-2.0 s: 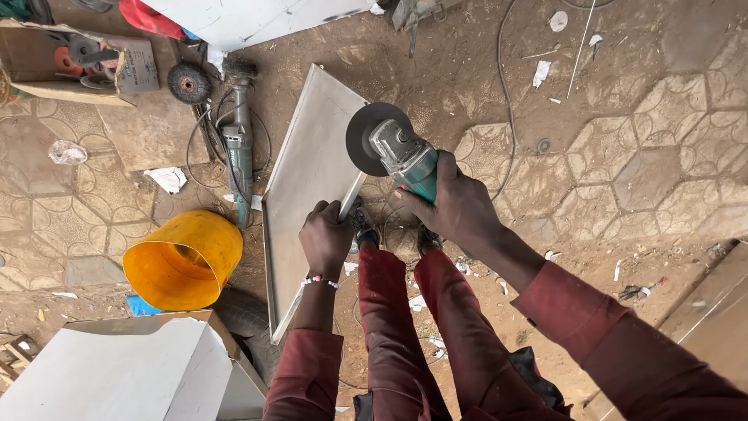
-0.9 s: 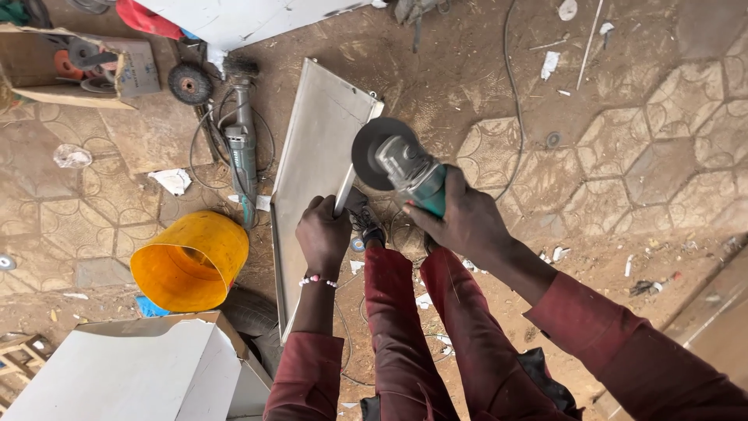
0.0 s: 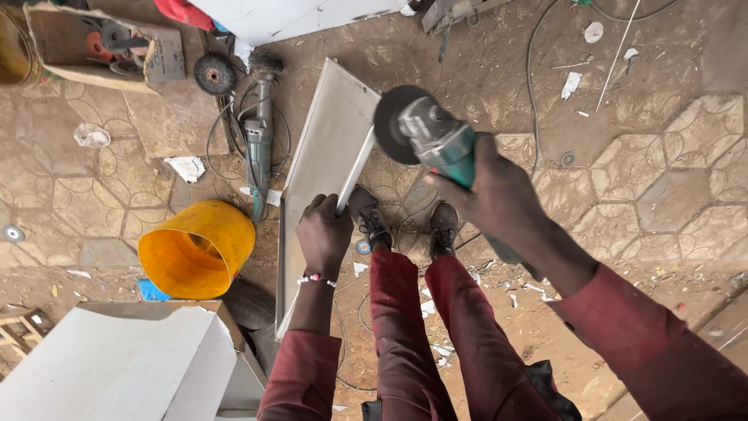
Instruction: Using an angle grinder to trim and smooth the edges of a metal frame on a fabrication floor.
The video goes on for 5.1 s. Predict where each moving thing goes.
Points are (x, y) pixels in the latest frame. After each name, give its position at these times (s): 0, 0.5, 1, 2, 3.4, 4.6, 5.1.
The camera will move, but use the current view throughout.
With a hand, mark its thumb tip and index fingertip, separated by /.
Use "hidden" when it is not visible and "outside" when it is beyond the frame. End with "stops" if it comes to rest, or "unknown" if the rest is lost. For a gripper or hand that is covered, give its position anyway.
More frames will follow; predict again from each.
teal handheld angle grinder: (450, 158) (493, 123) (451, 159) (446, 176) (528, 191) (513, 203) (550, 226)
rectangular metal panel with folded rim: (324, 175) (333, 200) (338, 205) (338, 205) (360, 183) (360, 168) (321, 172)
left hand: (341, 210)/(338, 217) (365, 249)/(361, 249) (366, 261)/(369, 256) (375, 258)/(376, 254) (359, 228)/(349, 244) (360, 218)/(349, 239) (298, 183)/(301, 207)
right hand: (428, 181)/(465, 151) (477, 159)/(508, 111) (457, 191)/(470, 146) (447, 199)/(456, 164) (505, 187)/(506, 179) (501, 211)/(504, 196) (534, 214)/(534, 206)

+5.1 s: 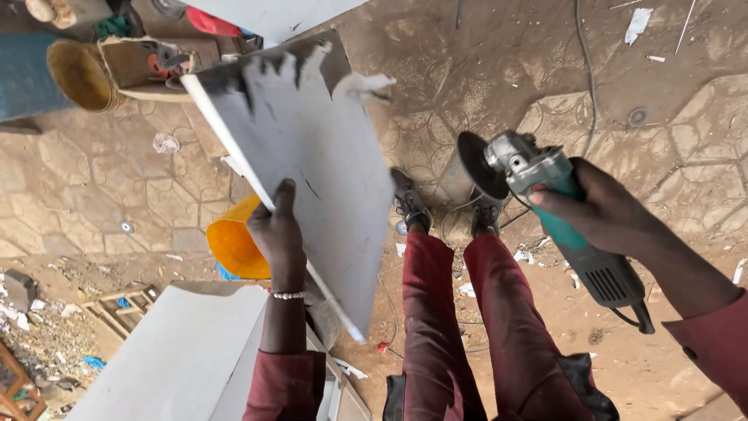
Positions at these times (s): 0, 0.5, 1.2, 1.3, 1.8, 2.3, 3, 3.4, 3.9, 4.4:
teal handheld angle grinder: (559, 210) (666, 233) (584, 236) (578, 226) (575, 238) (485, 195) (465, 182) (487, 266) (485, 217) (460, 184)
rectangular metal panel with folded rim: (310, 170) (355, 173) (361, 130) (360, 127) (360, 126) (374, 116) (388, 116) (385, 144) (403, 145) (411, 142)
left hand: (288, 183)/(292, 205) (271, 205)/(267, 194) (297, 126)/(301, 141) (297, 120)/(299, 135) (294, 102)/(305, 119) (321, 81)/(313, 106) (326, 93)/(324, 117) (296, 145)/(251, 157) (408, 137)/(387, 121) (402, 122)/(375, 119)
right hand: (538, 198)/(542, 188) (650, 213)/(660, 200) (553, 258)/(609, 232) (543, 243)/(600, 218) (545, 250)/(590, 242) (488, 186)/(488, 189) (478, 173)/(475, 170) (494, 265)/(489, 259) (482, 212)/(490, 210) (455, 179)/(460, 180)

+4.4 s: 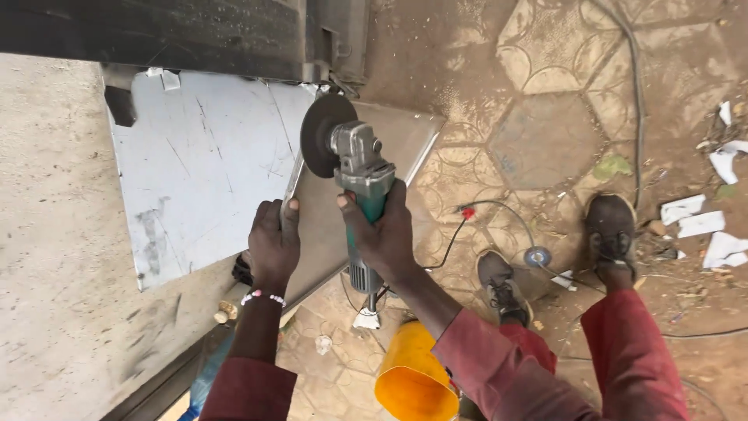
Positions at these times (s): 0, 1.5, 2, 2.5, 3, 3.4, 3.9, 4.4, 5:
teal handheld angle grinder: (365, 196) (355, 203) (357, 216) (409, 194) (398, 171) (400, 176) (410, 180) (415, 179) (417, 174)
rectangular metal panel with folded rim: (333, 205) (333, 216) (333, 216) (321, 235) (332, 238) (333, 244) (342, 245) stops
left hand: (289, 204)/(292, 219) (287, 209)/(289, 225) (282, 208)/(285, 224) (292, 214)/(286, 222) (285, 210)/(288, 231) (292, 211)/(285, 242) (298, 214)/(287, 238) stops
right hand: (341, 199)/(370, 192) (334, 208)/(365, 194) (338, 223)/(368, 204) (383, 215)/(420, 180) (380, 188)/(403, 151) (384, 194)/(405, 161) (389, 195)/(420, 169) (392, 193)/(420, 162) (398, 190)/(424, 157)

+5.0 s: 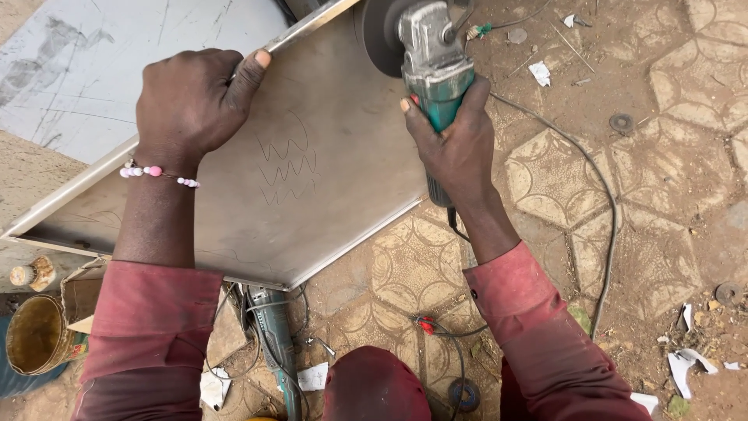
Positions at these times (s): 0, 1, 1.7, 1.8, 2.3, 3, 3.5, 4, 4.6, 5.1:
teal handheld angle grinder: (439, 99) (433, 98) (417, 113) (415, 111) (420, 99) (415, 95) (431, 100) (427, 109) (447, 94) (449, 95)
rectangular metal panel with folded rim: (283, 164) (288, 162) (292, 166) (293, 165) (293, 162) (297, 165) stops
left hand: (265, 57)/(216, 103) (270, 62)/(220, 106) (265, 61)/(219, 105) (264, 59)/(216, 104) (263, 61)/(215, 103) (264, 62)/(216, 105) (267, 57)/(234, 108) (262, 64)/(215, 108) stops
right hand: (407, 103)/(458, 85) (398, 102)/(452, 73) (388, 116)/(431, 102) (387, 120)/(430, 102) (388, 103)/(436, 90) (381, 109)/(435, 91) (399, 103)/(449, 82) (397, 115)/(444, 98) (414, 92)/(466, 90) (416, 95)/(468, 88)

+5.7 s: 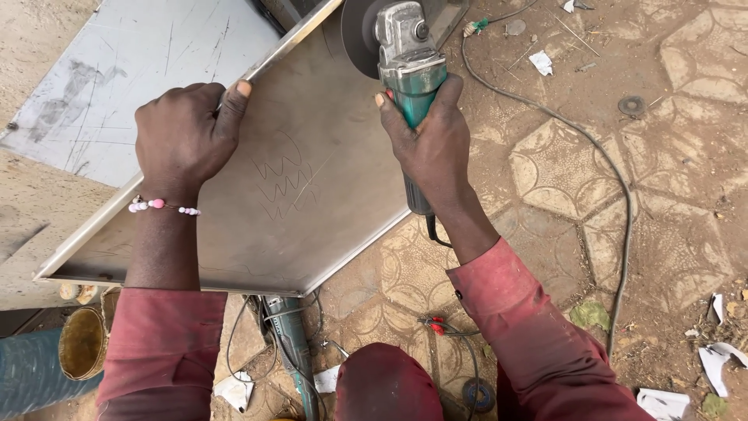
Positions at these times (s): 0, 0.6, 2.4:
teal handheld angle grinder: (413, 96) (414, 100) outside
rectangular metal panel with folded rim: (285, 178) (284, 180) (277, 191)
left hand: (243, 87)/(204, 129) (244, 87)/(205, 130) (252, 104)/(217, 142)
right hand: (379, 100)/(433, 91) (379, 103)/(433, 95) outside

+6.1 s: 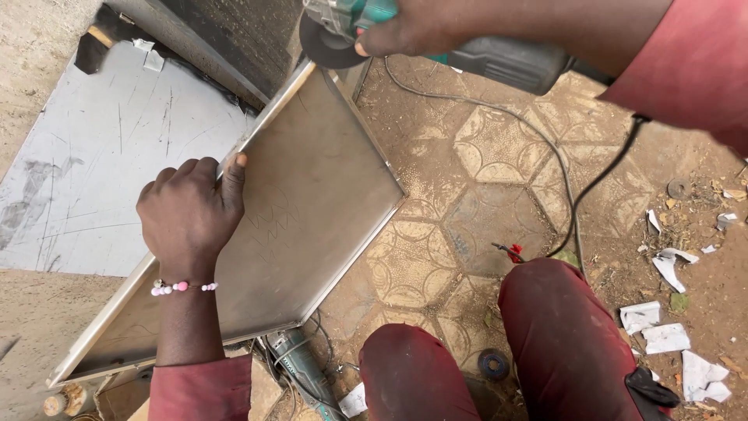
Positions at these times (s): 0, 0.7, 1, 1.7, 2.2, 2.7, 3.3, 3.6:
teal handheld angle grinder: (427, 29) (379, 124) (418, 128) (414, 159) (441, 137) (420, 162) (342, 219) (330, 207)
rectangular metal panel with folded rim: (271, 228) (271, 220) (255, 222) (268, 231) (241, 183) (284, 194) (323, 233) (307, 257)
left hand: (238, 158)/(211, 197) (233, 155)/(203, 196) (235, 157)/(210, 187) (276, 149)/(230, 156) (143, 92)/(99, 150) (184, 274)/(200, 294) (211, 345)/(223, 335) (201, 347)/(222, 349)
right hand: (361, 45)/(363, 15) (349, 137)/(383, 114) (385, 108)/(408, 112) (407, 144)/(423, 152) (431, 112)/(438, 105) (398, 143)/(398, 131) (322, 220)/(330, 195) (306, 203)/(317, 180)

